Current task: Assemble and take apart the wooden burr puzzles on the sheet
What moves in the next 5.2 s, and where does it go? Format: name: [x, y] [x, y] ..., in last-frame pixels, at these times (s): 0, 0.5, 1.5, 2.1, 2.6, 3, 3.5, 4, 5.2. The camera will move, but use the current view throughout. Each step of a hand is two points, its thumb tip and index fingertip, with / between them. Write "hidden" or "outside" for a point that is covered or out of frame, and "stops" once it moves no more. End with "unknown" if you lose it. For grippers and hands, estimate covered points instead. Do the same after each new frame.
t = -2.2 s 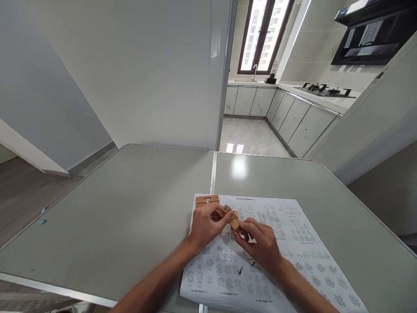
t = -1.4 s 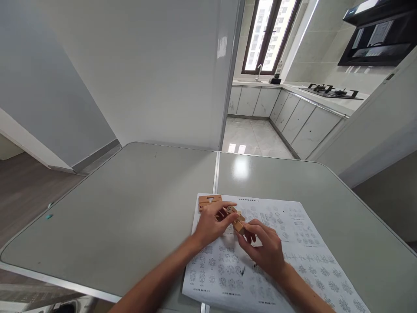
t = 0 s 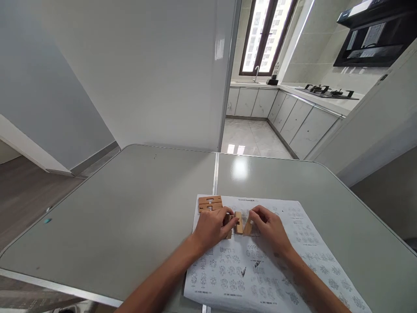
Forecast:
pale notched wooden block: [229, 228] [231, 230] [232, 229] [233, 224] [232, 222] [231, 222] [231, 223] [227, 209] [225, 204]
pale notched wooden block: [239, 223] [238, 223] [238, 226] [238, 224] [238, 224] [237, 223] [238, 225] [233, 210] [231, 204]
pale notched wooden block: [249, 224] [245, 226] [245, 228] [245, 227] [244, 226] [244, 226] [244, 227] [239, 210] [236, 205]
left hand: [237, 219]/[232, 217] [236, 218]/[232, 214] [247, 247]/[242, 220] [244, 239]/[236, 216] [231, 210]/[226, 207] [222, 199]/[219, 201] [195, 182]/[196, 187] [197, 185]/[197, 190] [200, 187]/[200, 191]
right hand: [249, 210]/[253, 221] [244, 213]/[245, 221] [242, 215]/[243, 220] [245, 213]/[242, 213] [236, 236]/[235, 207] [234, 232]/[234, 209] [233, 234]/[235, 213] [229, 218]/[230, 200] [247, 214]/[245, 205]

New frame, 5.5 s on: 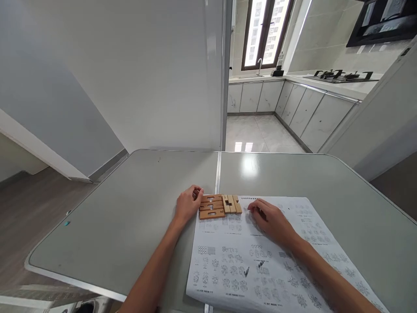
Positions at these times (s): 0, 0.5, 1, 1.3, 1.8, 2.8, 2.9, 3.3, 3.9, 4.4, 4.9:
brown wooden slat with notched slot: [212, 198] [212, 198] [212, 198] [212, 198] [212, 198] [212, 198] [212, 198] [214, 196] [212, 192] [236, 215] [235, 207]
left hand: [203, 191]/[203, 194] [204, 191]/[203, 196] [205, 193]/[203, 197] [205, 193]/[204, 197] [210, 194]/[203, 198] [208, 193]/[202, 199] [209, 193]/[202, 199] [209, 192]/[202, 202] [204, 186]/[200, 200] [228, 208]/[220, 218] [215, 208]/[213, 199]
right hand: [253, 209]/[250, 213] [254, 209]/[250, 212] [254, 209]/[250, 212] [254, 209]/[250, 213] [254, 208]/[250, 212] [254, 209]/[250, 212] [254, 209]/[250, 213] [254, 209]/[249, 213] [254, 209]/[250, 213] [242, 218]/[241, 225] [246, 208]/[249, 221]

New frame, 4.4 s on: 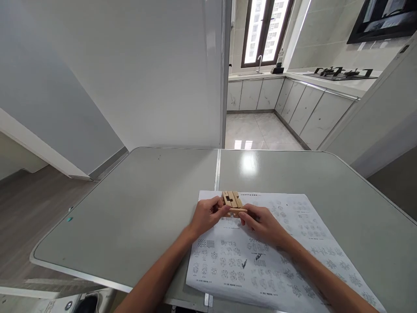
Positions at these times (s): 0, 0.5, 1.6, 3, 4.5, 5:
brown wooden slat with notched slot: [235, 210] [235, 203] [240, 250] [258, 260] [267, 276] [267, 276]
brown wooden slat with notched slot: [213, 202] [214, 203] [214, 233] [215, 236] [214, 244] [208, 254]
brown wooden slat with closed slot: [215, 210] [218, 210] [213, 246] [216, 251] [185, 233] [196, 240]
left hand: [227, 204]/[219, 213] [215, 204]/[212, 196] [211, 253]/[213, 238] [214, 256]/[208, 251] [177, 236]/[183, 235] [190, 254]/[195, 241]
right hand: [241, 213]/[240, 220] [245, 204]/[247, 216] [249, 245]/[248, 263] [259, 258]/[259, 251] [217, 247]/[221, 253] [213, 256]/[213, 268]

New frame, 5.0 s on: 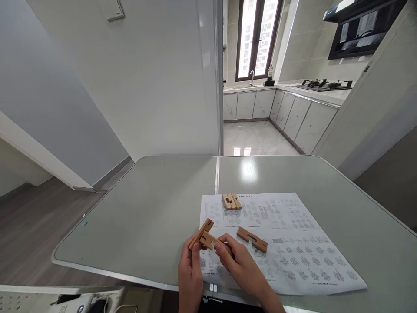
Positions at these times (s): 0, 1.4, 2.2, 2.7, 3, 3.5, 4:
brown wooden slat with notched slot: [212, 243] [221, 246] [222, 245] [222, 244] [221, 242] stops
brown wooden slat with closed slot: [201, 233] [225, 249] [221, 254] [221, 252] [221, 250] [225, 244] [225, 244]
left hand: [197, 243]/[200, 235] [225, 265]/[228, 251] [222, 263]/[225, 246] [220, 262]/[224, 246] [219, 260]/[222, 246] stops
right hand: [216, 242]/[217, 255] [229, 239]/[225, 251] [230, 239]/[226, 248] [230, 239]/[227, 251] [226, 242]/[224, 252] [223, 246]/[219, 248] [224, 247]/[220, 250]

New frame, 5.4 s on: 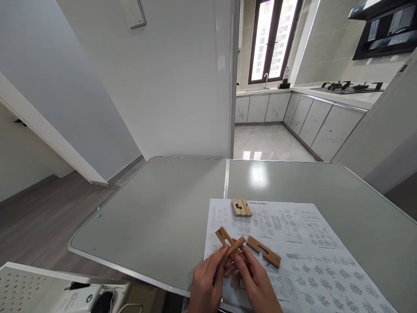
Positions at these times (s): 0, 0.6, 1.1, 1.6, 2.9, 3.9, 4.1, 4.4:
brown wooden slat with notched slot: [264, 251] [264, 251] [264, 251] [264, 251] [264, 251] [267, 251] [267, 248] [249, 249]
brown wooden slat with notched slot: [227, 241] [223, 246] [211, 264] [209, 258] [205, 254] [216, 261] stops
brown wooden slat with closed slot: [235, 247] [227, 262] [220, 283] [217, 278] [213, 269] [223, 271] stops
left hand: [224, 265]/[228, 248] [209, 250]/[213, 244] [209, 264]/[217, 273] [208, 254]/[210, 267] [202, 248]/[213, 262] [211, 247]/[219, 264] stops
right hand: [234, 255]/[226, 245] [233, 254]/[227, 267] [219, 274]/[220, 289] [215, 280]/[218, 285] [216, 271]/[207, 285] [268, 256]/[269, 253] [266, 250]/[266, 250] [255, 248]/[250, 258]

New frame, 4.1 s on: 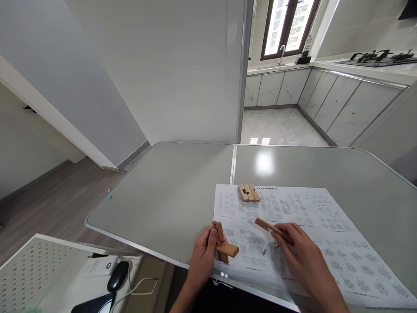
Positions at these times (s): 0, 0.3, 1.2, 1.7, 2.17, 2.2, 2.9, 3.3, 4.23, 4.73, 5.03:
brown wooden slat with notched slot: [272, 230] [254, 230] [229, 256] [219, 255] [220, 253] [220, 253] [227, 258] [226, 254] [300, 203] [325, 198] [325, 193]
brown wooden slat with notched slot: [220, 241] [220, 241] [219, 237] [219, 240] [224, 241] [224, 241] [229, 245] [232, 250] [304, 210] [319, 203] [317, 199]
brown wooden slat with closed slot: [227, 250] [227, 248] [220, 248] [226, 261] [230, 253] [230, 253] [239, 254] [239, 253] [306, 206] [331, 202] [330, 200]
left hand: [215, 227]/[224, 242] [215, 227]/[223, 242] [216, 228]/[222, 245] [215, 232]/[230, 231] [214, 261]/[226, 220] [219, 268]/[225, 219] [240, 279]/[228, 229] [238, 267]/[230, 235] [233, 242]/[233, 231] [232, 243]/[232, 241] [232, 244]/[234, 244]
right hand: [273, 232]/[271, 232] [263, 229]/[256, 238] [239, 245]/[232, 247] [232, 246]/[228, 247] [233, 240]/[230, 241] [234, 240]/[230, 241] [238, 240]/[233, 246] [238, 239]/[234, 249] [312, 216]/[307, 218] [328, 208]/[326, 210] [323, 202]/[326, 200]

